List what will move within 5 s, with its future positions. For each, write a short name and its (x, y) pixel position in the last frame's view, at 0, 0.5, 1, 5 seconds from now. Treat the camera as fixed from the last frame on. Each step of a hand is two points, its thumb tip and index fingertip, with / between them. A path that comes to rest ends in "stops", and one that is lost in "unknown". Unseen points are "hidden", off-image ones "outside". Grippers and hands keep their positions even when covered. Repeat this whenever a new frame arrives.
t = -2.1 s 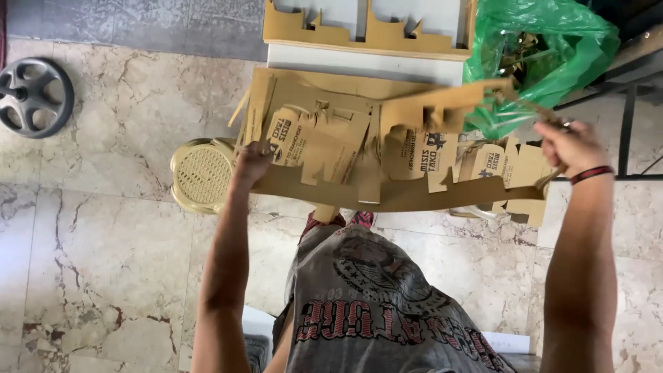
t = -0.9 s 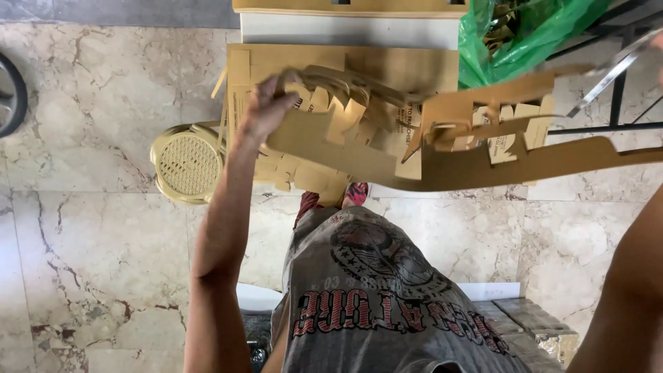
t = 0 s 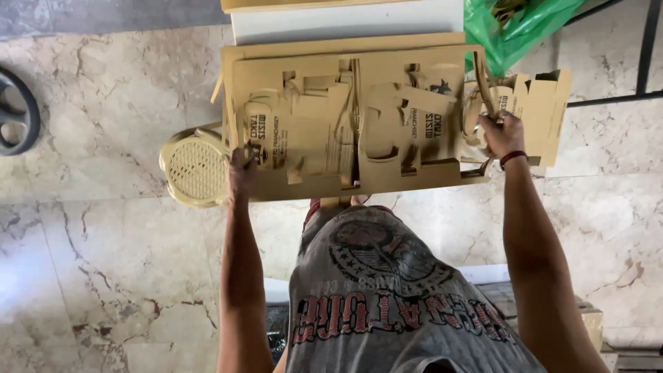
bunch of die-cut cardboard waste frames: (357, 124) (360, 125) (354, 126) (380, 31)
right hand: (479, 119)/(488, 123) (489, 134)/(493, 135) (423, 193)/(430, 153) (512, 101)/(492, 124)

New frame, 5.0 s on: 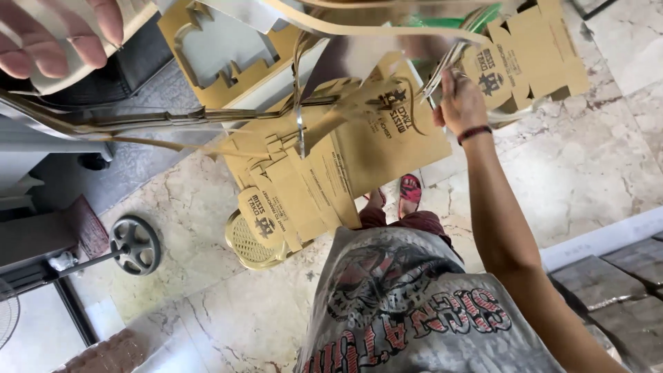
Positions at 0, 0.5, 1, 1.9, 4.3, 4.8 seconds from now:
bunch of die-cut cardboard waste frames: (297, 83) (286, 72) (268, 54) (288, 163) hidden (245, 82)
right hand: (446, 70)/(442, 98) (644, 203)/(644, 224) (463, 107)/(548, 33) (457, 109)/(478, 90) unknown

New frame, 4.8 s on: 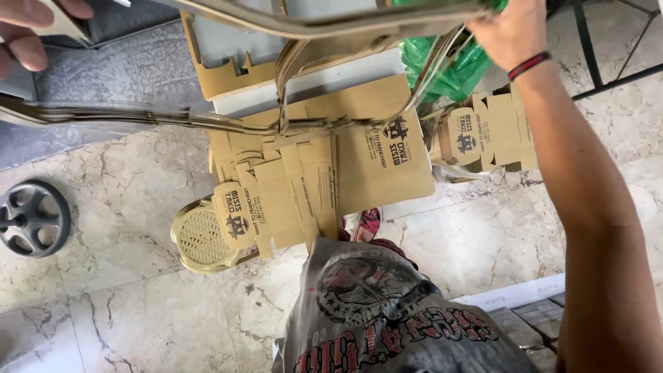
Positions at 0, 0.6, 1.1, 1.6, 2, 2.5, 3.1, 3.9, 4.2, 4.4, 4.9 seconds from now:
bunch of die-cut cardboard waste frames: (285, 73) (291, 142) (320, 148) (301, 132) (317, 168) (324, 165) (323, 168) (327, 175) stops
right hand: (466, 10)/outside (452, 132)/(453, 114) (486, 100)/(517, 91) (456, 163)/(446, 127) (422, 204)/(424, 200) (431, 206)/(427, 193) (426, 161)/(443, 156) (452, 152)/(454, 152) (443, 155)/(449, 154) (439, 165)/(445, 165) (442, 168)/(453, 163)

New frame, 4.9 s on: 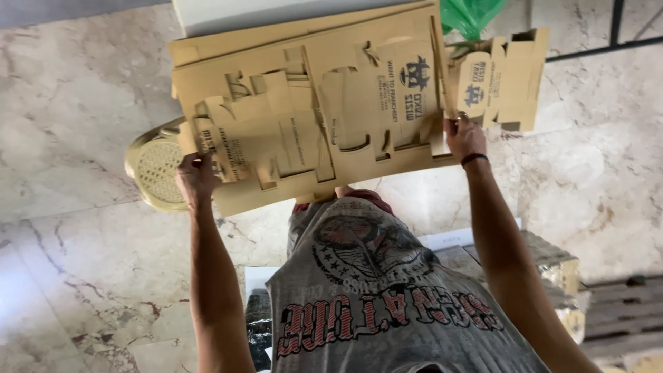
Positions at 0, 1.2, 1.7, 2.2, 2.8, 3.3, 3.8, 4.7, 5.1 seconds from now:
bunch of die-cut cardboard waste frames: (319, 114) outside (309, 3) outside outside outside outside outside outside
stack of cut-out printed box blanks: (259, 135) (259, 135) (259, 135) (259, 135) (259, 135) (259, 135) (259, 135) (274, 140) (261, 134)
left hand: (208, 154)/(204, 154) outside outside outside outside outside outside (233, 146)/(193, 139) (224, 147)/(186, 120)

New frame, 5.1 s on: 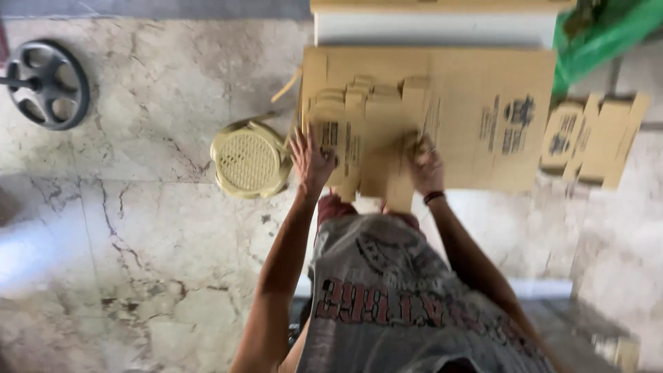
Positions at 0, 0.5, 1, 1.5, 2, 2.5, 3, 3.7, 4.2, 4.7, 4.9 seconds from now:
stack of cut-out printed box blanks: (368, 143) (366, 158) (386, 145) (398, 141) (398, 117) (611, 161) (623, 144) (586, 135) stops
left hand: (335, 148)/(310, 118) (375, 131)/(380, 95) (352, 102)/(345, 96) (357, 116)/(352, 82) (363, 107)/(353, 81) (596, 103)/(599, 104) (611, 94)/(627, 86) (564, 93)/(595, 87) (481, 110)/(498, 89) (312, 139)/(310, 137) (315, 113)/(297, 106)
right hand: (408, 155)/(426, 136) (380, 195)/(368, 198) (410, 190)/(413, 215) (439, 173)/(461, 163) (448, 156)/(456, 162) (602, 205)/(599, 204) (608, 177)/(591, 190) (547, 167)/(554, 177) (534, 172)/(537, 170) (516, 176)/(522, 176) (519, 170)/(531, 175)

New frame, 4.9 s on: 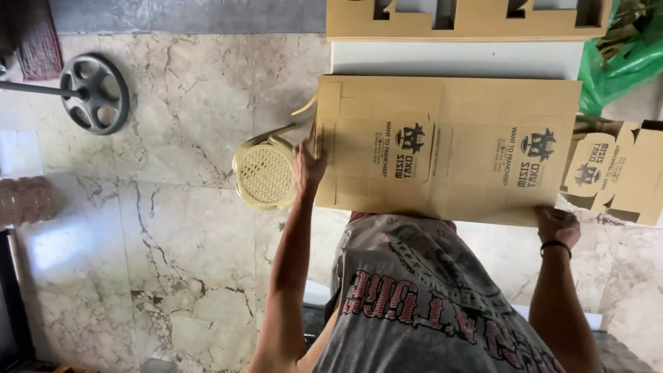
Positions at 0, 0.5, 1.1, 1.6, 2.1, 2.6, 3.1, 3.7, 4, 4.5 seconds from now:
bunch of rectangular printed cardboard sheets: (445, 148) (444, 147) (443, 144) (433, 142) (444, 137) (451, 145) (445, 137) (429, 139) (443, 144) (460, 155)
left hand: (327, 143)/(310, 134) (345, 97)/(341, 75) (344, 101)/(335, 81) (339, 94)/(338, 67) (351, 99)/(342, 105) (290, 86)/(303, 76) (316, 148)/(318, 162) (331, 164)/(332, 164) (349, 154)/(343, 160) (392, 154)/(382, 144)
right hand: (537, 204)/(550, 210) (531, 203)/(555, 211) (526, 206)/(550, 212) (525, 202)/(543, 207) (503, 149)/(532, 126) (391, 113)/(400, 108) (393, 82)/(399, 59) (459, 199)/(442, 216) (439, 198)/(416, 218) (455, 202)/(434, 193)

